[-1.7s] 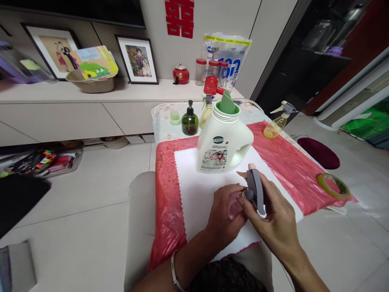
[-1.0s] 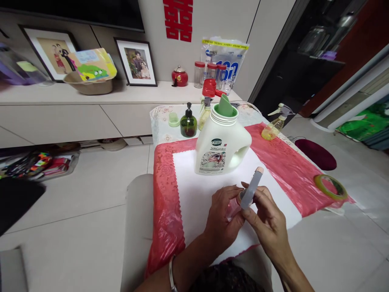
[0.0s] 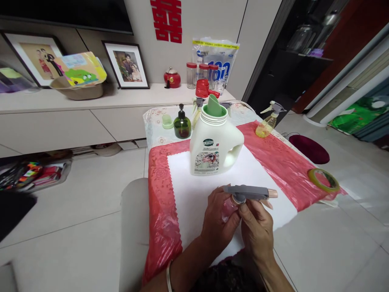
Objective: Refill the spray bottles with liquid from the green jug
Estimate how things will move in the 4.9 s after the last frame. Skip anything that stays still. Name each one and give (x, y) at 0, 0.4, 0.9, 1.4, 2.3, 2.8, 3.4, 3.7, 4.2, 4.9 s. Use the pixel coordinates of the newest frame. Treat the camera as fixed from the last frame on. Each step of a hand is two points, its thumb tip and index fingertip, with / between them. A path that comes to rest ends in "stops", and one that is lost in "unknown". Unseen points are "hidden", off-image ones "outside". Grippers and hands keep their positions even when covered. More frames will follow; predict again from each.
pink translucent spray bottle: (229, 208) (229, 208) (229, 208) (230, 209) (235, 203) (231, 200) (229, 202) (233, 207) (234, 210) (234, 212)
gray spray head with pink trigger: (249, 193) (250, 194) (249, 195) (249, 193) (251, 187) (249, 186) (249, 189) (248, 190) (243, 189) (240, 186)
left hand: (240, 212)/(238, 196) (240, 212)/(238, 194) (240, 212)/(238, 193) (241, 210)/(240, 192) (244, 203)/(243, 187) (244, 202)/(239, 185) (244, 202)/(240, 187) (245, 204)/(240, 189) (244, 204)/(235, 186) (236, 201)/(237, 185)
right hand: (239, 205)/(235, 193) (240, 205)/(235, 189) (247, 202)/(234, 194) (243, 201)/(235, 194) (244, 198)/(245, 190) (246, 195)/(241, 192) (245, 196)/(245, 195) (245, 199)/(245, 196) (242, 200)/(244, 196) (236, 195)/(237, 190)

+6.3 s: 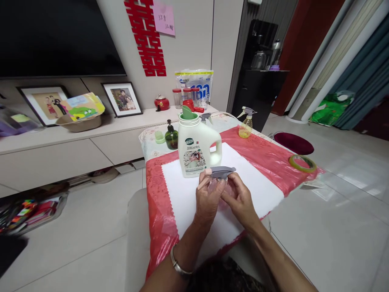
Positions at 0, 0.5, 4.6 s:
pink translucent spray bottle: (219, 195) (220, 197) (206, 123)
gray spray head with pink trigger: (220, 172) (221, 174) (204, 114)
yellow translucent spray bottle: (245, 129) (245, 129) (232, 176)
gray spray head with green trigger: (248, 111) (248, 111) (240, 141)
right hand: (220, 186)/(220, 178) (218, 184)/(223, 179) (231, 176)/(229, 161)

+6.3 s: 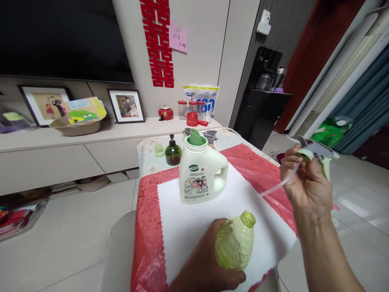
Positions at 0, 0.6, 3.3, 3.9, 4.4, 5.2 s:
yellow translucent spray bottle: (235, 242) (208, 220) (234, 128) (204, 210) (189, 220) (221, 227)
gray spray head with green trigger: (316, 152) hidden (218, 214) (221, 212) (224, 210) (304, 166)
left hand: (237, 277)/(231, 225) (217, 245)/(206, 201) (223, 216)/(220, 203) (220, 218)/(204, 195) (200, 227)/(187, 201) (224, 249)/(213, 209)
right hand: (306, 154)/(292, 150) (225, 212)/(217, 212) (238, 134)/(232, 111) (231, 214)/(223, 200) (233, 207)/(225, 201) (284, 174)/(287, 170)

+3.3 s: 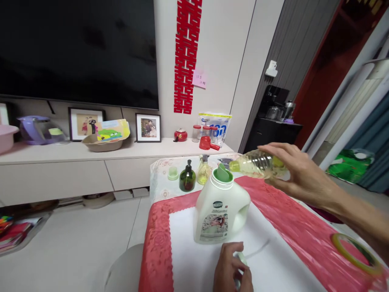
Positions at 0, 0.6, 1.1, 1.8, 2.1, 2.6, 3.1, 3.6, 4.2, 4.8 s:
yellow translucent spray bottle: (261, 165) (232, 260) (212, 270) (248, 286) (246, 284) (246, 279) (250, 277) (251, 283) stops
gray spray head with green trigger: (241, 264) (245, 261) (248, 259) (359, 225) (318, 239) (272, 254) (269, 253) (255, 249) (253, 243) (257, 243)
left hand: (248, 268)/(242, 247) (254, 276)/(229, 238) (226, 283)/(208, 242) outside/(236, 256) outside/(236, 256) outside/(237, 252) outside/(237, 251) outside/(248, 252) outside/(242, 242) (250, 291)/(242, 248)
right hand: (266, 172)/(260, 148) (261, 269)/(248, 245) (259, 256)/(248, 246) (335, 232)/(334, 225) unknown

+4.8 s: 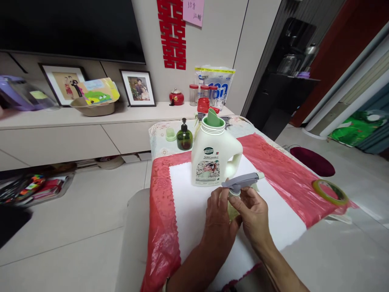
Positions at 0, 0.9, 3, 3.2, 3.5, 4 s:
yellow translucent spray bottle: (233, 208) (229, 216) (158, 170) (175, 146) (193, 147) (195, 148)
gray spray head with green trigger: (242, 182) (245, 208) (165, 141) (181, 127) (198, 130) (202, 132)
left hand: (232, 214)/(229, 187) (232, 222)/(214, 189) (163, 175)/(158, 157) (178, 153)/(172, 139) (196, 152)/(191, 140) (197, 153)/(190, 142)
right hand: (230, 195)/(231, 188) (229, 217)/(222, 195) unknown

